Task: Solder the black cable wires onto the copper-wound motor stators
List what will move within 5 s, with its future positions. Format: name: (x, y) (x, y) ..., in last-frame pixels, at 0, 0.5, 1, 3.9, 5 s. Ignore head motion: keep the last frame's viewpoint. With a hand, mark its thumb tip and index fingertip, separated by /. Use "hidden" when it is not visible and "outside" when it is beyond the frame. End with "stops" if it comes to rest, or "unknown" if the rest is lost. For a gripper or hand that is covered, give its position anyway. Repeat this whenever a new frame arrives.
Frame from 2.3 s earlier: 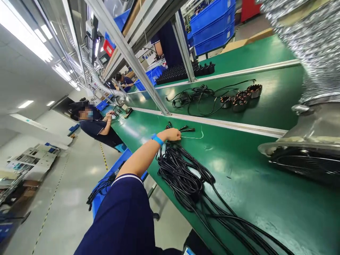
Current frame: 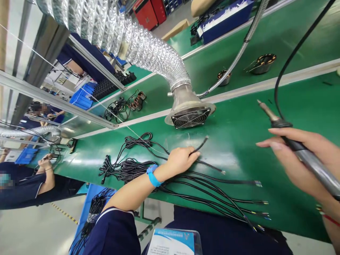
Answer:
soldering iron: (297, 147) outside hidden hidden (285, 131)
thin silver solder wire: (109, 111) (127, 107) (120, 117) (122, 115) (133, 112)
left hand: (200, 155)/(193, 160) (200, 150)/(196, 153) (172, 153)/(175, 151) (181, 149)/(186, 151) (198, 160)/(198, 159)

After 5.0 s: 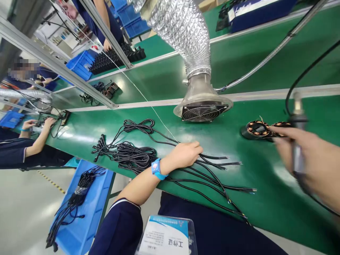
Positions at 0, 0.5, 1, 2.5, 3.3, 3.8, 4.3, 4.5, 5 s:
soldering iron: (298, 142) (259, 146) (241, 147) (240, 148) (244, 150) (261, 148) (259, 156) (254, 155) (247, 156)
copper-wound motor stator: (256, 131) (227, 146) (225, 149) (226, 149) (229, 150) (235, 146) stops
thin silver solder wire: (139, 92) (135, 98) (136, 97) (149, 94) (145, 98) (152, 93) (152, 92) (144, 103) (143, 103)
left hand: (198, 155)/(197, 154) (200, 139)/(200, 149) (216, 156)/(215, 160) (214, 147)/(213, 150) (214, 144)/(211, 147) (212, 162)/(211, 161) (213, 157)/(213, 158) (215, 160)/(213, 161) (217, 150)/(212, 161)
right hand: (271, 141)/(271, 131) (238, 148)/(239, 144) (222, 154)/(225, 139) (222, 154)/(225, 141) (224, 155)/(226, 140) (240, 151)/(241, 135) (238, 156)/(238, 143) (230, 157)/(236, 142) (221, 156)/(233, 142)

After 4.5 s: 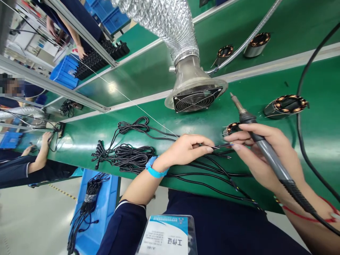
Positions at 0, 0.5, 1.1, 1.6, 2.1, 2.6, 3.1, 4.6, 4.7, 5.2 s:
soldering iron: (258, 138) (250, 141) (261, 140) (272, 158) (266, 157) (267, 155) (270, 154) (274, 168) (271, 168) (266, 165)
thin silver solder wire: (130, 101) (129, 101) (135, 97) (141, 97) (144, 102) (145, 102) (144, 101) (140, 105) (141, 105) (142, 107)
left hand: (216, 150)/(214, 152) (216, 139)/(212, 152) (223, 136)/(217, 139) (219, 127)/(217, 132) (218, 127)/(217, 131) (218, 127)/(217, 130) (218, 126)/(217, 130) (217, 138)/(216, 141) stops
right hand: (231, 144)/(236, 128) (221, 145)/(232, 128) (237, 138)/(242, 119) (254, 153)/(256, 152) (247, 157)/(251, 153) (252, 156)/(254, 151) (250, 153)/(255, 147) (257, 166)/(257, 157) (261, 171)/(262, 159) (254, 165)/(251, 160)

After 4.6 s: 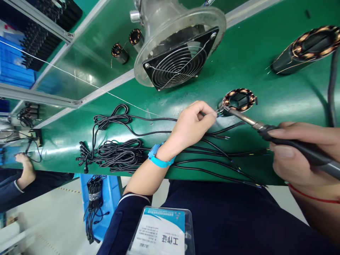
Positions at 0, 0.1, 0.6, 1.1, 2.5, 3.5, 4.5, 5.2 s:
soldering iron: (290, 142) (285, 142) (280, 141) hidden (261, 112) (253, 98) hidden hidden
thin silver solder wire: (98, 88) (100, 89) (101, 90) (101, 90) (108, 82) (112, 84) (115, 92) (113, 94)
left hand: (212, 115)/(212, 119) (213, 115)/(211, 119) (214, 113)/(211, 118) (214, 113)/(210, 119) (216, 114)/(222, 115) (207, 108)/(209, 111) (209, 113)/(210, 117) (209, 113)/(211, 117)
right hand: (266, 142)/(263, 131) (271, 148)/(270, 132) (262, 143)/(258, 137) unknown

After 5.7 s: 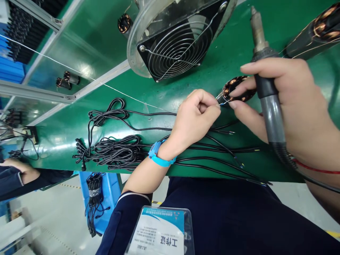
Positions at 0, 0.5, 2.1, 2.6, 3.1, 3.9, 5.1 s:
soldering iron: (269, 96) (256, 93) hidden (265, 110) (254, 107) (264, 102) (310, 99)
copper-wound motor stator: (237, 91) (234, 95) (201, 83) stops
copper-wound motor stator: (316, 34) (316, 34) hidden (237, 100) (231, 109) (241, 103) (255, 88)
thin silver solder wire: (101, 83) (84, 87) (80, 66) (60, 69) (72, 62) (75, 68) (76, 66)
left hand: (212, 107)/(213, 110) (212, 99)/(208, 109) (193, 83)/(197, 89) (214, 106)/(218, 103) (225, 95)/(222, 108) (224, 103)/(223, 114) (222, 121)/(218, 124)
right hand: (231, 103)/(235, 68) (227, 104)/(230, 75) unknown

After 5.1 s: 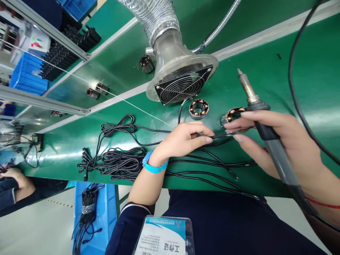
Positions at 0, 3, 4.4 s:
soldering iron: (266, 129) (276, 122) (249, 124)
thin silver solder wire: (112, 94) (125, 97) (121, 97)
left hand: (215, 139)/(213, 141) (216, 119)/(218, 124) (213, 123)/(214, 126)
right hand: (234, 137)/(240, 110) (247, 121)/(246, 96) (225, 122)/(227, 101)

